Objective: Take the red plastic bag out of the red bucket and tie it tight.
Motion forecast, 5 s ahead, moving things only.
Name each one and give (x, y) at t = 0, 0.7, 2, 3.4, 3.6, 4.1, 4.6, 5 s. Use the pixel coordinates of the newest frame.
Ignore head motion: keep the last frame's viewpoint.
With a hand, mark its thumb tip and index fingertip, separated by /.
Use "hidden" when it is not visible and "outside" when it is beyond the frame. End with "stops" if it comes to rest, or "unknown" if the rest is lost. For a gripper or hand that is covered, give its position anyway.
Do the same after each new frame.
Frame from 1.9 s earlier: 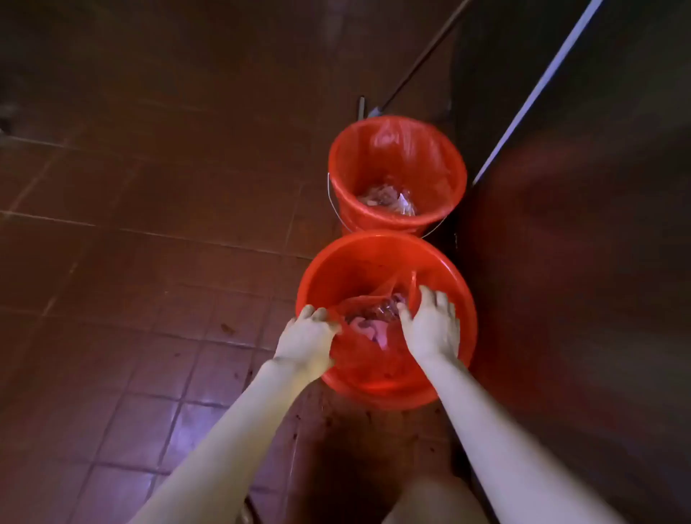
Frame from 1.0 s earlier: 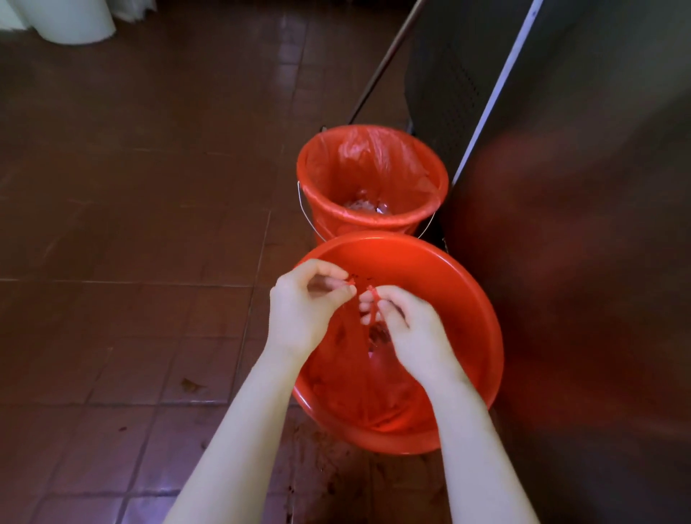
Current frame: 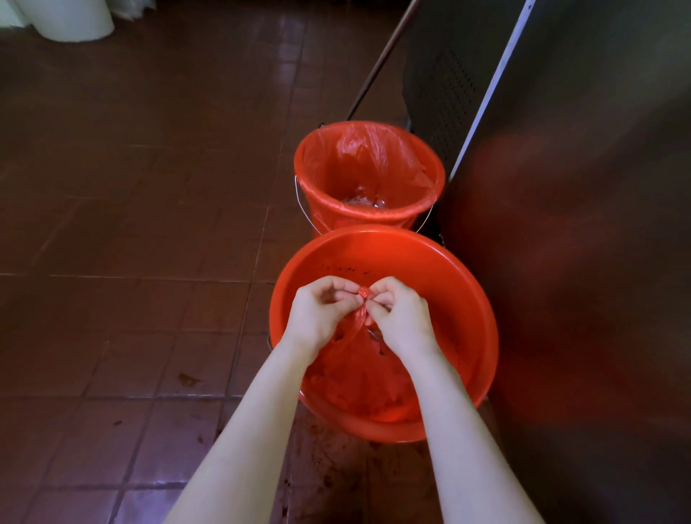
left hand: (359, 300)/(358, 292) (365, 309)/(366, 308) (368, 314)/(344, 314) (364, 276)/(356, 280) (350, 269)/(342, 277) (339, 327)/(335, 324) (330, 341)/(336, 331) (353, 454)/(359, 419)
right hand: (371, 300)/(367, 297) (378, 307)/(376, 302) (362, 324)/(351, 304) (418, 285)/(418, 296) (401, 272)/(408, 289) (399, 333)/(412, 336) (406, 356)/(411, 346) (470, 362)/(489, 327)

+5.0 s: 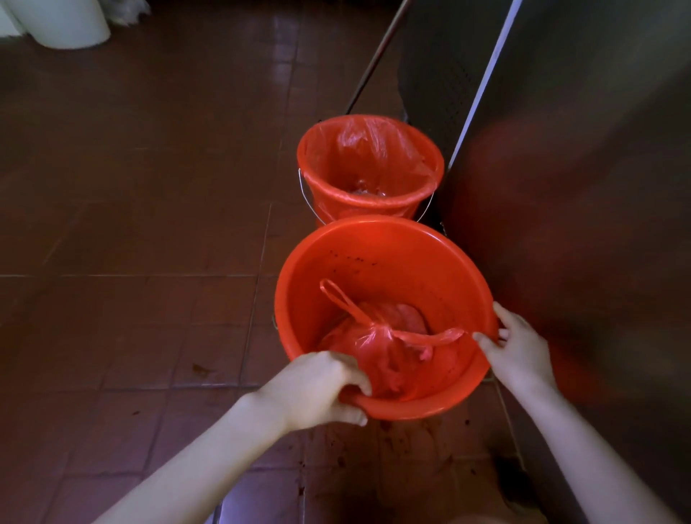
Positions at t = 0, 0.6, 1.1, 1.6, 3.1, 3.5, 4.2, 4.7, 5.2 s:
red plastic bag with pink waste: (378, 346) (256, 335) (223, 269) (230, 248) stops
red plastic bag with wrappers: (369, 163) (369, 163) (369, 163) (369, 163) (362, 326) (374, 324) (341, 331) (351, 337) (356, 335)
red bucket: (385, 318) (230, 311) (180, 266) (193, 235) (187, 239) stops
red bucket: (369, 173) (369, 173) (366, 182) (369, 180) (364, 328) (365, 345) stops
left hand: (369, 421)/(373, 390) (229, 408)/(232, 384) (250, 308)/(243, 297) (269, 258)/(260, 251) (245, 303)/(232, 285) (265, 308)/(248, 306) (271, 297)/(239, 279) (340, 264)/(350, 241) (351, 236)/(366, 237)
right hand: (476, 336)/(493, 303) (333, 295)/(340, 260) (353, 218)/(356, 187) (361, 209)/(355, 193) (472, 339)/(462, 348) (488, 307)/(486, 304) (365, 226)/(356, 218) (344, 257)/(341, 231) (355, 238)/(329, 245)

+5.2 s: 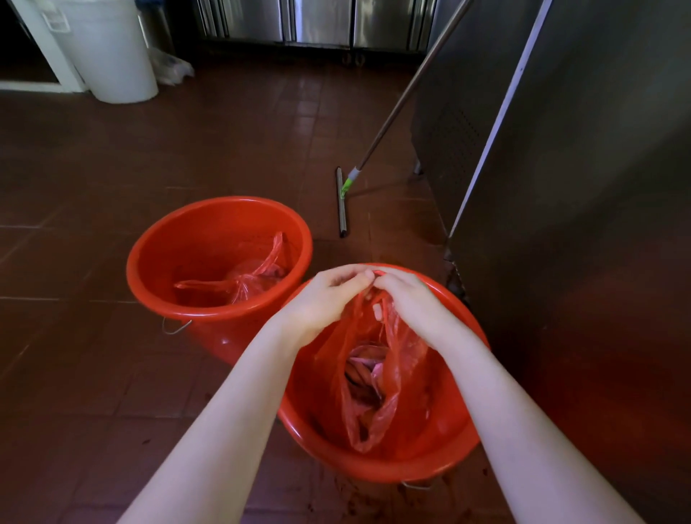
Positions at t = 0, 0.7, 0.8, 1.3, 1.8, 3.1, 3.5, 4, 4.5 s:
red plastic bag with wrappers: (373, 367) (377, 377) (376, 376) (372, 376) (371, 371) (373, 381) (383, 389) (378, 387) (363, 386)
left hand: (370, 272)/(384, 273) (382, 333)/(358, 314) (378, 324)/(350, 308) (370, 299)/(351, 300) (359, 274)/(357, 288) (335, 349)/(333, 343) (327, 341)/(330, 329) (302, 345)/(307, 343) (236, 325)/(243, 299)
right hand: (374, 273)/(350, 279) (385, 285)/(389, 286) (380, 295)/(386, 300) (373, 318)/(367, 329) (355, 307)/(362, 294) (381, 357)/(379, 350) (418, 354)/(417, 351) (420, 358)/(420, 359) (356, 374)/(350, 332)

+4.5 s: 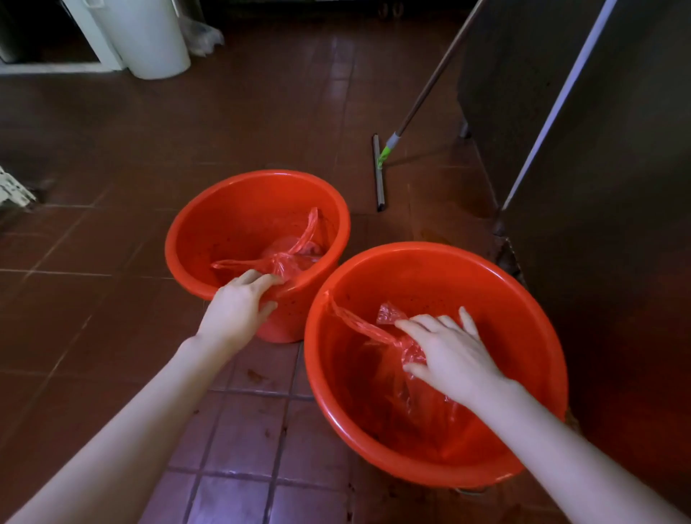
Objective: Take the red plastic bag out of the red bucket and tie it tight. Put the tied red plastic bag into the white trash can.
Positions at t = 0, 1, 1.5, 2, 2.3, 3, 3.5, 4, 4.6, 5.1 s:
red plastic bag with pink waste: (289, 259) (261, 337) (211, 312) hidden hidden outside outside outside outside outside
red plastic bag with wrappers: (410, 378) (410, 396) (435, 385) outside hidden outside outside outside outside outside
left hand: (274, 308)/(281, 281) (256, 329)/(263, 302) (191, 267)/(214, 258) unknown
right hand: (401, 363)/(394, 317) (414, 360)/(404, 347) (464, 351)/(449, 338) unknown

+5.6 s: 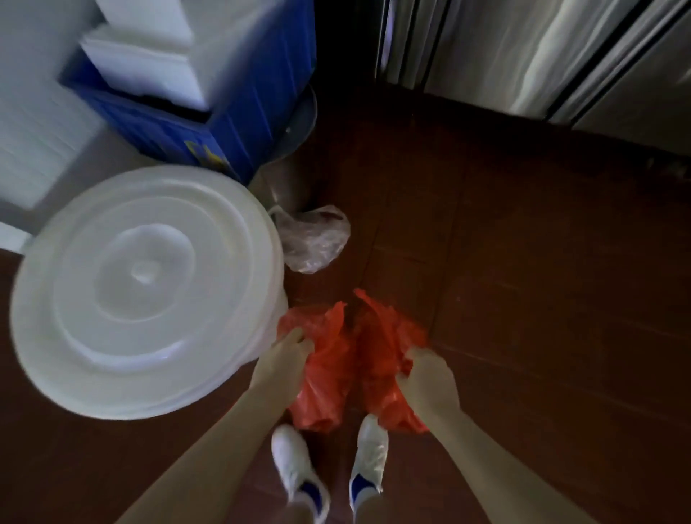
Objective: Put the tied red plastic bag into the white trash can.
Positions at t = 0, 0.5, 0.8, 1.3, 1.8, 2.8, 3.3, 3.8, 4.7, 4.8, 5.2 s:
red plastic bag with pink waste: (321, 367) (326, 342) (309, 349) stops
red plastic bag with wrappers: (389, 365) (371, 336) stops
white round trash can lid: (146, 286) (146, 286) (146, 286) (146, 286) (146, 286) (97, 341) outside outside (174, 477) stops
left hand: (303, 354)/(315, 346) (318, 331)/(327, 322) (317, 347)/(323, 324) (300, 338)/(306, 316) (120, 345)/(96, 315) (40, 431)/(33, 399) outside outside outside outside outside
right hand: (399, 369)/(401, 355) (373, 332)/(376, 325) (365, 341)/(372, 320) (323, 328)/(320, 315) (164, 307)/(156, 277) (69, 341)/(67, 332) outside outside (157, 498)/(150, 497) (152, 503)/(143, 499) (200, 469)/(199, 457)

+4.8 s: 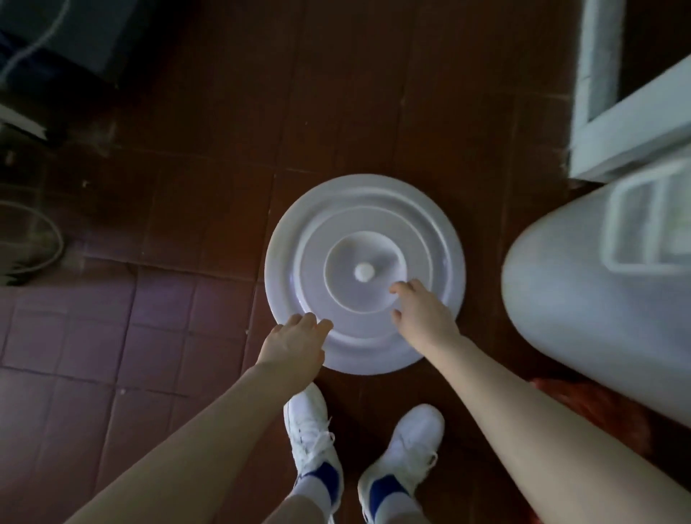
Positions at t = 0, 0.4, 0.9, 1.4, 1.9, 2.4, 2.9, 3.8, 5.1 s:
red plastic bag with pink waste: (592, 408) (592, 408) (592, 408) (592, 408) (588, 443) outside hidden outside outside
red plastic bag with wrappers: (600, 515) (600, 515) (600, 515) (600, 515) outside outside hidden outside outside
left hand: (319, 343)/(330, 319) (448, 471)/(456, 440) outside outside/(690, 497) (621, 457)/(619, 451) outside unknown
right hand: (394, 305)/(390, 286) outside/(649, 505) outside outside outside outside unknown

